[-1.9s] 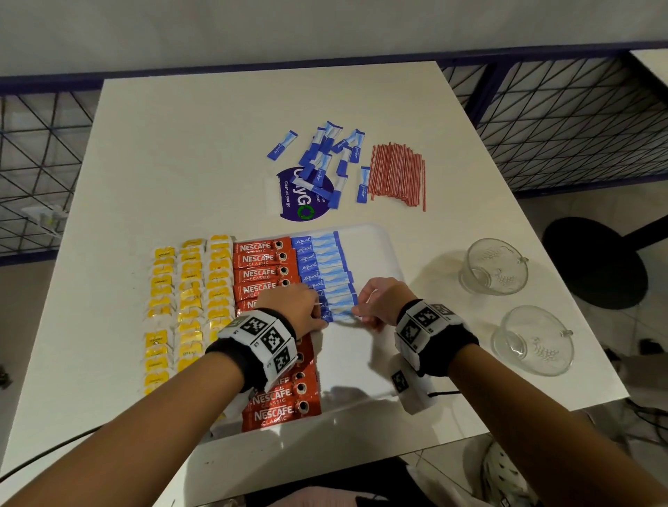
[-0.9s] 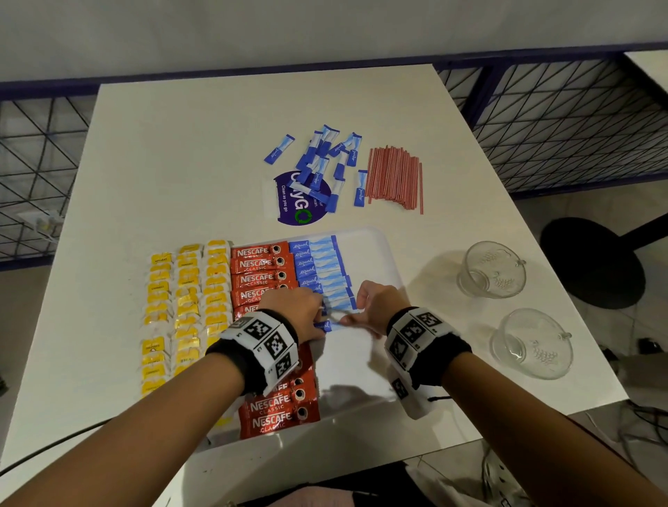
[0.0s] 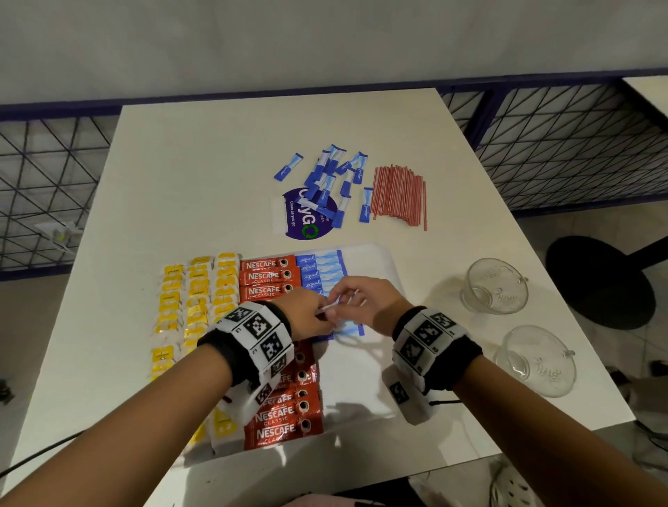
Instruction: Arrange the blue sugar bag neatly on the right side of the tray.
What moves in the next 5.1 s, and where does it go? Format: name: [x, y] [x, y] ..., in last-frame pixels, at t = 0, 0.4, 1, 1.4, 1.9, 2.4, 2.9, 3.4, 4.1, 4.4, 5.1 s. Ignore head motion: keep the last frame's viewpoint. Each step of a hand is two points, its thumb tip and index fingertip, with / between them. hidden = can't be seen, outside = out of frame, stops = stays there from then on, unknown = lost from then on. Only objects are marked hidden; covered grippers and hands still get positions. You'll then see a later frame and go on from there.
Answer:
blue sugar sachet: [329, 306] [329, 305] [340, 342] [345, 357] [345, 346] [340, 344] [340, 344] hidden hidden hidden hidden
bunch of blue sugar sachets: [330, 201] [330, 201] [330, 201] [330, 201] [330, 201] [330, 201] [330, 201] [322, 196] [314, 209] [303, 209] [275, 209]
left hand: [338, 322]/[325, 323] [312, 294]/[317, 314] [320, 337]/[319, 328] [332, 354]/[318, 342] [339, 342]/[323, 329] [330, 315]/[317, 311] [282, 218]/[278, 205] [279, 218]/[273, 204] [296, 194]/[284, 218] [305, 205]/[292, 219] [276, 194]/[269, 190]
right hand: [324, 310]/[329, 302] [339, 303]/[344, 303] [369, 344]/[366, 336] [370, 359]/[373, 355] [356, 344]/[367, 344] [367, 304]/[381, 305] [338, 219]/[361, 205] [323, 207]/[336, 196] [322, 213]/[318, 207] [345, 178]/[353, 171] [323, 190]/[327, 192]

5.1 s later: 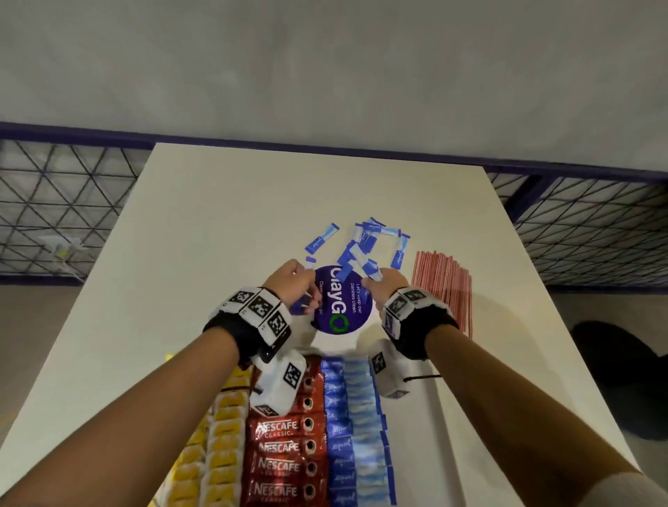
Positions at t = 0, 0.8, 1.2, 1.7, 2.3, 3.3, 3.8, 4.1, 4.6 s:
bunch of blue sugar sachets: [305, 297] [311, 360] [348, 421] [349, 442] [344, 475] [328, 501] [349, 502] [357, 492] [356, 492]
blue sugar sachet: hidden [371, 394] [378, 456] [425, 428] [382, 448] outside outside outside outside
left hand: [308, 278]/[302, 277] [328, 363]/[328, 387] [384, 453]/[370, 463] [364, 460]/[363, 461] [373, 489]/outside outside outside outside/[333, 488] outside/[332, 491]
right hand: [360, 278]/[366, 285] [346, 388]/[338, 369] [359, 398]/[333, 396] [405, 408]/[382, 433] [380, 442]/[370, 445] outside outside outside outside

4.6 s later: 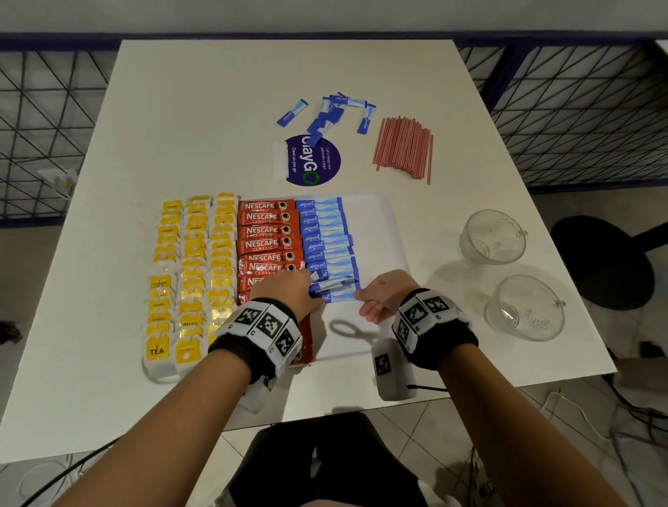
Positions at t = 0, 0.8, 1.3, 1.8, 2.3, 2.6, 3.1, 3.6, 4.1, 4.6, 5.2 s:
bunch of blue sugar sachets: [329, 283] [321, 277] [279, 250] [302, 271] [325, 293] [329, 301] [328, 296] [313, 287] [290, 286] [299, 293] [316, 301]
blue sugar sachet: hidden [334, 273] [333, 264] [342, 283] [341, 314] [343, 310] [343, 306] [342, 307] [342, 307] [342, 307] hidden
blue sugar sachet: hidden hidden hidden hidden hidden hidden hidden [327, 291] [331, 293] [348, 326] [342, 320]
left hand: [323, 295]/[310, 287] [349, 287]/[334, 305] [310, 257]/[288, 278] [323, 285]/[300, 290] [331, 307]/[312, 298] [331, 311]/[312, 301] [331, 306]/[313, 293] [344, 302]/[337, 296] [312, 289]/[310, 300] [315, 295]/[308, 299] [331, 319]/[314, 311]
right hand: [352, 296]/[364, 302] [339, 276]/[338, 269] [358, 262]/[355, 252] [361, 282]/[357, 272] [357, 314]/[364, 307] [354, 309]/[363, 304] [352, 300]/[367, 299] [333, 291]/[334, 282] [340, 292]/[348, 290] [370, 318]/[369, 322] [353, 320]/[363, 323]

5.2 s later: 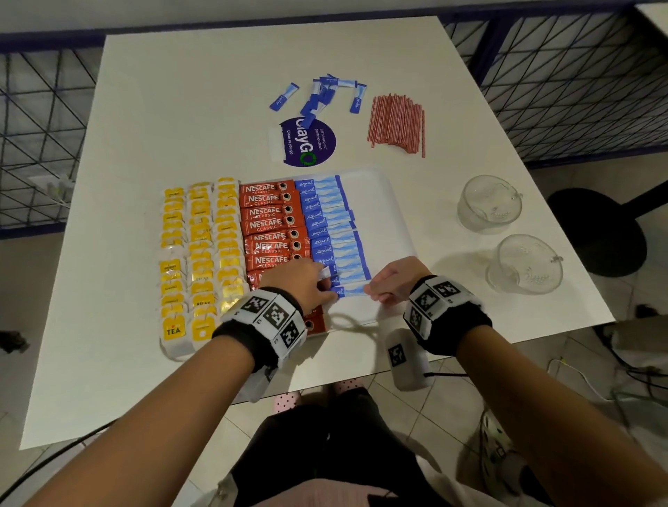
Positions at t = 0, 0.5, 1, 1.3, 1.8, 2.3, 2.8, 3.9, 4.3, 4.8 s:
bunch of blue sugar sachets: [324, 274] [328, 274] [313, 301] [302, 320] [319, 273] [309, 270] [331, 284] hidden hidden hidden
blue sugar sachet: hidden hidden [334, 266] [332, 279] [352, 280] [352, 307] [356, 301] stops
blue sugar sachet: hidden hidden hidden hidden hidden hidden hidden [336, 278] [346, 276] [355, 289]
left hand: [339, 290]/[322, 284] [339, 290]/[324, 282] [361, 298]/[353, 296] [357, 294]/[346, 296] [337, 274]/[334, 290] [323, 278]/[313, 284] [347, 300]/[325, 292] [349, 290]/[328, 284] [358, 271]/[347, 277] [334, 289]/[343, 284]
right hand: [360, 290]/[371, 292] [359, 283]/[373, 288] [327, 277]/[343, 265] [327, 271]/[339, 273] [362, 279]/[362, 276] [375, 302]/[377, 298] [367, 299]/[375, 295] [353, 285]/[352, 264] [353, 271]/[357, 271] [378, 288]/[376, 280]

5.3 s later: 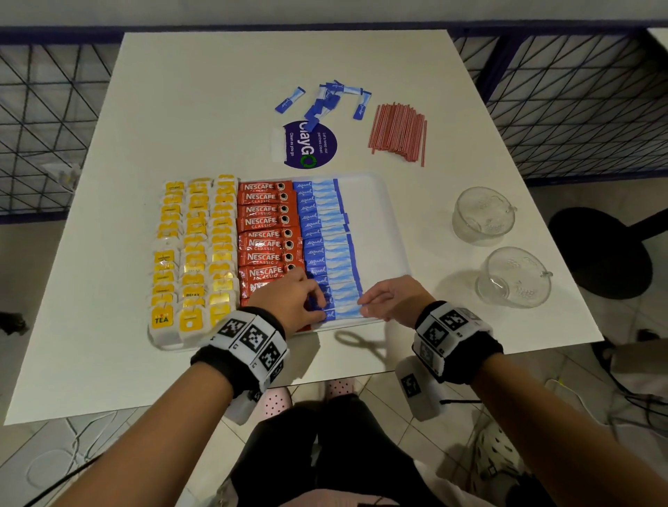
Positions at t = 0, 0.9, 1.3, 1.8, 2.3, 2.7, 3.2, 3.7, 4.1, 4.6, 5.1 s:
bunch of blue sugar sachets: [326, 100] [326, 100] [326, 100] [326, 100] [326, 100] [330, 95] [332, 96] [274, 81] [272, 96] [256, 166] [281, 211]
blue sugar sachet: hidden hidden hidden hidden hidden hidden hidden hidden hidden [299, 184] [322, 211]
left hand: [328, 312]/[321, 303] [333, 309]/[325, 297] [326, 270]/[321, 271] [273, 150]/[272, 150] [307, 102]/[274, 84] [329, 116]/[299, 99] [306, 107]/[301, 106] [281, 93]/[276, 98] [285, 88]/[277, 126] [267, 149]/[278, 168] [312, 219]/[285, 227]
right hand: [358, 310]/[359, 307] [353, 307]/[363, 301] [359, 278]/[373, 276] [356, 150]/[362, 147] [355, 88]/[364, 78] [348, 99]/[359, 90] [335, 79]/[347, 80] [321, 106]/[326, 101] [275, 121]/[279, 122] [287, 167]/[267, 171] [322, 211]/[319, 214]

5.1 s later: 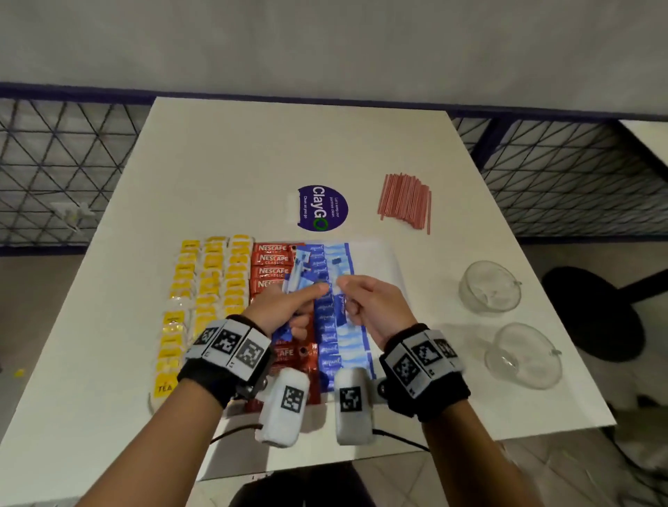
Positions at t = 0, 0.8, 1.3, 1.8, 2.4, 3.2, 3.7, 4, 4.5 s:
bunch of blue sugar sachets: [300, 281] [337, 346] [339, 344] [335, 333] [320, 297] [299, 273] [291, 239] [288, 228] [280, 222]
blue sugar sachet: [338, 282] [354, 366] [349, 375] [348, 372] hidden hidden hidden hidden hidden
blue sugar sachet: hidden hidden hidden hidden [325, 328] [345, 269] [330, 259] [330, 247] [328, 248]
left hand: [328, 290]/[303, 298] [349, 372]/[329, 370] [341, 364]/[332, 358] [347, 355]/[331, 344] [343, 291]/[336, 340] [328, 284]/[317, 300] [312, 255]/[289, 245] [306, 242]/[297, 241] [299, 235]/[287, 238]
right hand: [339, 281]/[336, 286] [363, 364]/[360, 358] [360, 379]/[360, 376] [357, 380]/[358, 375] [315, 322]/[325, 298] [339, 270]/[341, 263] [346, 253]/[343, 255] [351, 250]/[349, 248] [348, 247]/[347, 244]

